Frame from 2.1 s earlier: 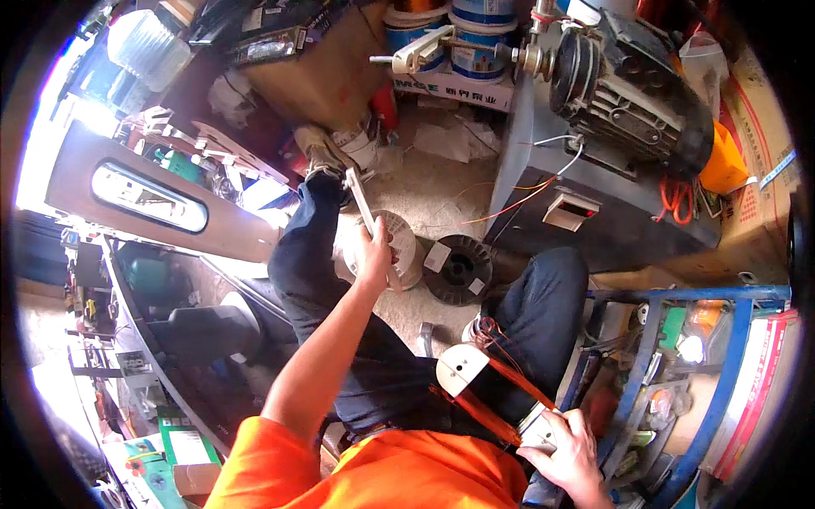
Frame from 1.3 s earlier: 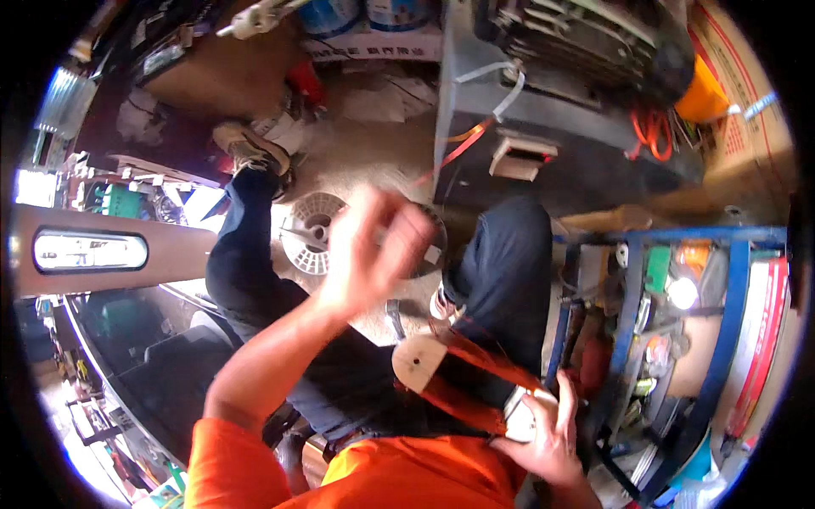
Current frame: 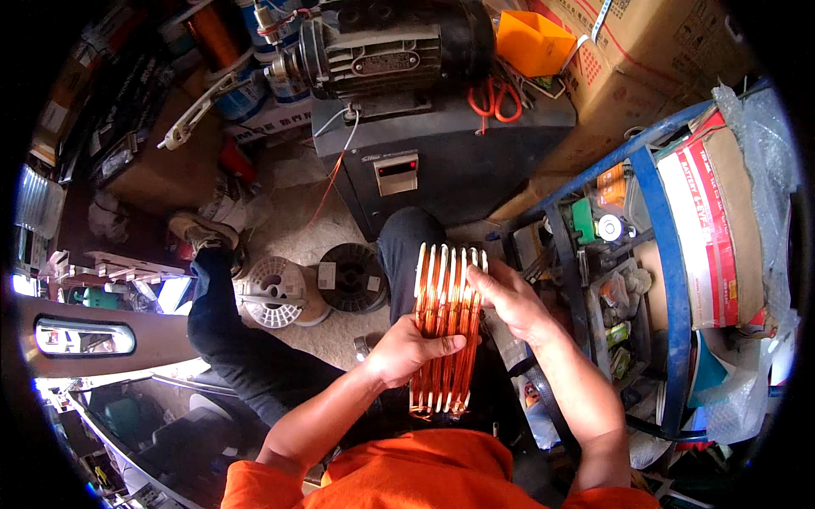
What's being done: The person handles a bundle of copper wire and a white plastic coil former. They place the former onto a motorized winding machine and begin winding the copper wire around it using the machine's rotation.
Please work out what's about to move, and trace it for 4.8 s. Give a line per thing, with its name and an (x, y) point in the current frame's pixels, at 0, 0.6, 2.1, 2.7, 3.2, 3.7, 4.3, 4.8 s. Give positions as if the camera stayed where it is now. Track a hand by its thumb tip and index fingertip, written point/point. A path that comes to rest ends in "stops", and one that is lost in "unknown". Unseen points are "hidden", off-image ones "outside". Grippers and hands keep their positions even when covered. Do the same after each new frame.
copper wire coil bundle: (444, 331) (441, 322) (453, 341) (453, 347) (449, 354) (447, 345) (437, 334) (434, 337)
white grooved coil former half: (439, 397) (438, 393) (463, 298) (462, 306) (457, 316) (452, 306) (442, 309) (450, 323)
white grooved coil former half: (451, 270) (445, 255) (442, 401) (442, 403) (439, 405) (440, 404) (436, 402) (432, 404)
left hand: (460, 339)/(468, 320) (449, 330)/(462, 310) (423, 291)/(432, 264) (424, 308)/(436, 270) (417, 335)/(430, 278) (407, 272)/(440, 272) (396, 289)/(416, 261) (374, 312)/(419, 286)
right hand: (476, 266)/(459, 266) (489, 320)/(491, 283) (511, 274)/(467, 305) (507, 284)/(471, 305) (496, 309)/(473, 333) (500, 272)/(471, 262) (478, 310)/(477, 270) (465, 349)/(469, 296)

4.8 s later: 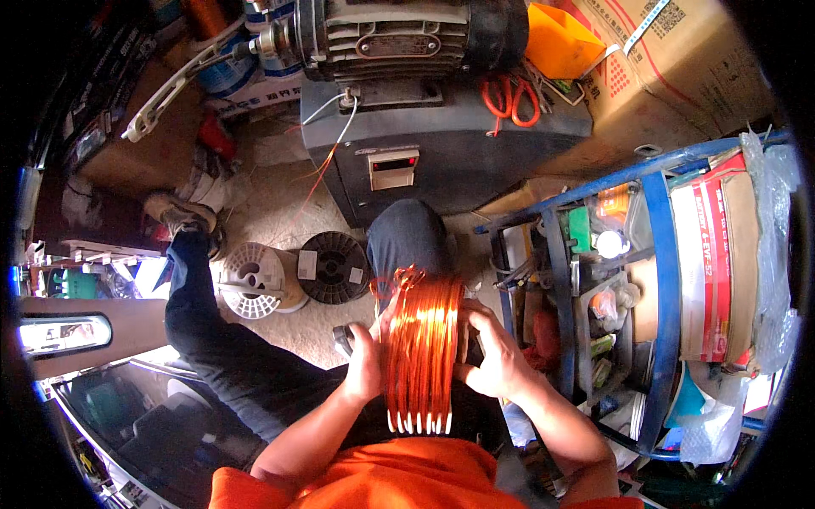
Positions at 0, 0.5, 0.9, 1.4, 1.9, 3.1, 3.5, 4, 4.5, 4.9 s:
copper wire coil bundle: (423, 350) (416, 350) (430, 363) (434, 359) (448, 360) (418, 351) stops
white grooved coil former half: (439, 333) (491, 344) (580, 154) (549, 70) (541, 75) stops
white grooved coil former half: (419, 419) (416, 418) (430, 423) (434, 348) (436, 291) (423, 296) (431, 303) (428, 315) stops
left hand: (361, 327)/(409, 293) (408, 331)/(431, 313) (438, 350)/(469, 340) (477, 415)/(481, 399) (424, 418)/(410, 414) (433, 406)/(439, 396) (436, 418)/(443, 402) (447, 413)/(450, 404) stops
right hand: (453, 360)/(462, 308) (515, 362)/(513, 311) (599, 175)/(610, 146) (546, 83)/(583, 79) (483, 324)/(432, 336) (467, 345)/(479, 301) (453, 330)/(462, 275) (454, 340)/(463, 291) (458, 349)/(450, 296) (462, 353)/(454, 294)

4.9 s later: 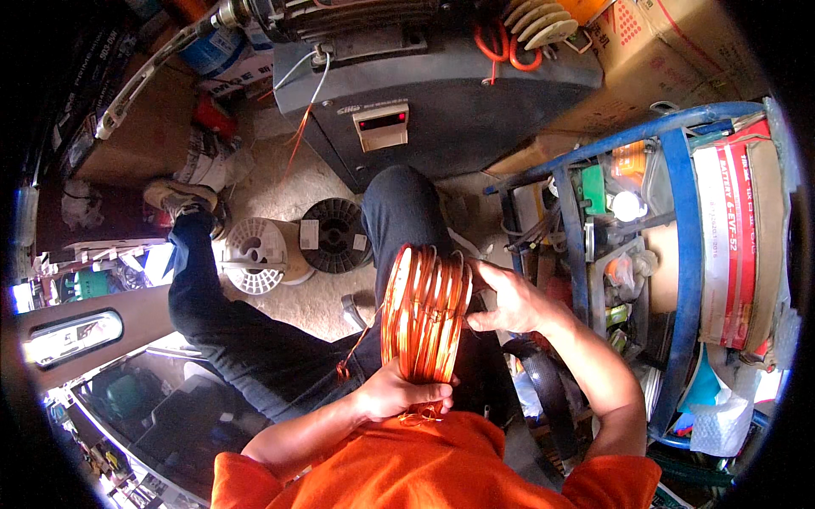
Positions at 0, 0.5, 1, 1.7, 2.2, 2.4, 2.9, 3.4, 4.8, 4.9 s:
copper wire coil bundle: (425, 323) (431, 325) (438, 326) (434, 328) (431, 329) (430, 329) (428, 330) (378, 303) (345, 290) (347, 291)
white grooved coil former half: (433, 282) (433, 288) (441, 288) (437, 292) (436, 293) (440, 294) (445, 301) (476, 308) outside outside
left hand: (449, 391)/(455, 383) (459, 395)/(465, 388) (462, 395)/(470, 389) (460, 397)/(468, 393) (458, 395)/(466, 391) (458, 395)/(465, 391) (455, 396)/(464, 387) (414, 370)/(420, 360) (373, 342)/(398, 329) (380, 348)/(402, 334)
right hand: (466, 325)/(458, 260) (462, 338)/(465, 265) (468, 332)/(475, 273) (461, 336)/(473, 278) (457, 334)/(473, 278) (452, 340)/(469, 286) (453, 346)/(465, 286) (505, 335)/(502, 268) (450, 213)/(449, 191) (405, 282)/(400, 252)

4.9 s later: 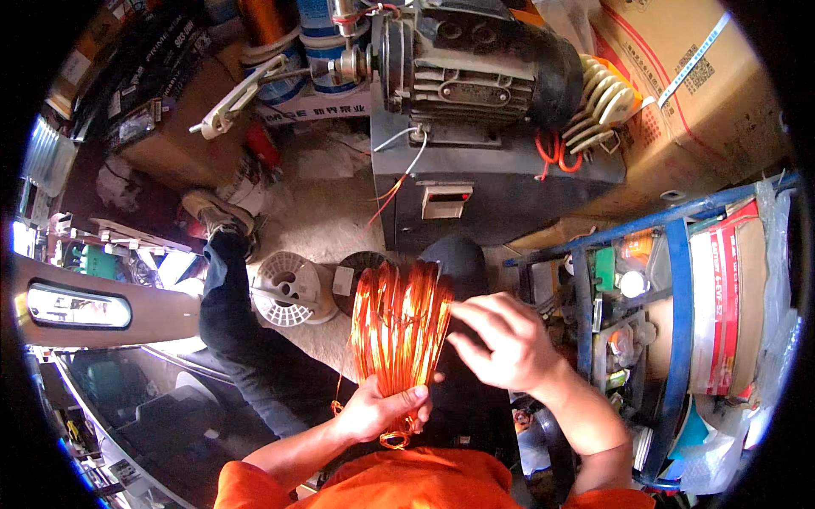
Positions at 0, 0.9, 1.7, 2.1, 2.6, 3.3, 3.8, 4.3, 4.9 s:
copper wire coil bundle: (399, 337) (410, 357) (407, 355) (409, 355) (414, 360) (424, 364) stops
left hand: (425, 388)/(441, 378) (431, 417)/(443, 401) (419, 415)/(428, 401) (426, 416)/(428, 420) (422, 425)/(425, 423) (409, 437)/(412, 430) (405, 444)/(411, 434) (407, 445)/(411, 438) (405, 432)/(414, 428)
right hand: (460, 333)/(462, 309) (471, 345)/(475, 329) (472, 350)/(474, 321) (482, 350)/(480, 324) (479, 365)/(474, 353) (506, 373)/(498, 355) (512, 360)/(507, 357) (507, 370)/(499, 370) (491, 362)/(478, 338)

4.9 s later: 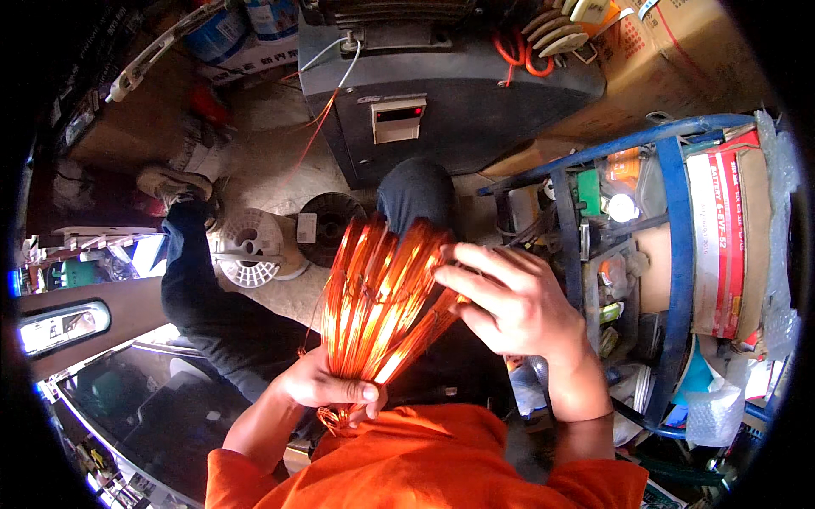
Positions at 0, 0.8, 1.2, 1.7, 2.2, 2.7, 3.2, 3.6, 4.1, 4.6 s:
copper wire coil bundle: (382, 312) (381, 318) (380, 315) (396, 309) (385, 310) (382, 315) (399, 310) (404, 309) (404, 308) (410, 311)
left hand: (376, 392)/(387, 386) (384, 375)/(393, 359) (397, 383)/(403, 356) (404, 349)/(413, 336) (412, 375)/(421, 352) (427, 377)/(424, 365) (434, 374)/(443, 374) (439, 383)/(446, 383) stops
right hand: (467, 300)/(447, 272) (451, 247)/(448, 225) (445, 242)/(439, 224) (448, 242)/(443, 222) (448, 249)/(456, 233) (443, 260)/(445, 232) (464, 281)/(458, 227) (478, 288)/(479, 256) (498, 283)/(485, 258) (499, 302)/(505, 277)

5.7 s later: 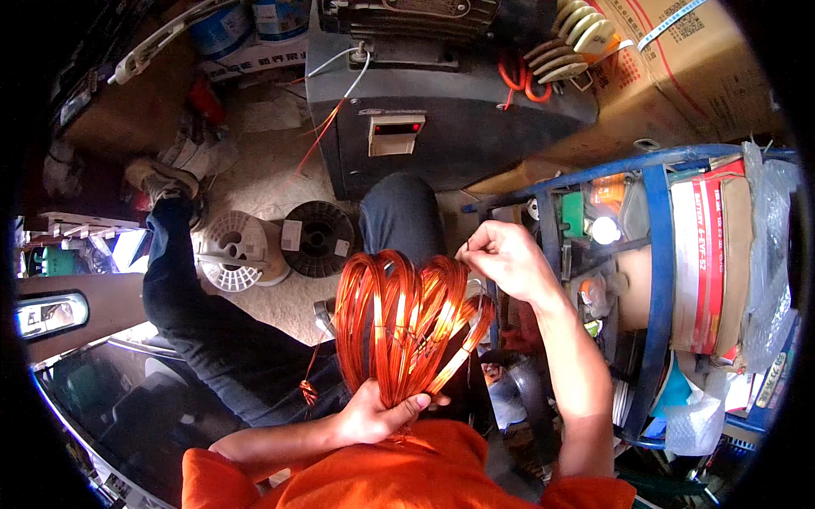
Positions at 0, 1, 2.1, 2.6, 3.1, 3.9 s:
left hand: (426, 398)/(440, 396) (429, 389)/(442, 394) (433, 399)/(444, 390) (426, 396)/(431, 371) (422, 395)/(432, 382) (437, 396)/(445, 380)
right hand: (466, 257)/(465, 253) (458, 322)/(460, 315) (430, 372)/(453, 325) (444, 334)/(448, 325) (444, 333)/(448, 322) (459, 317)/(469, 307)

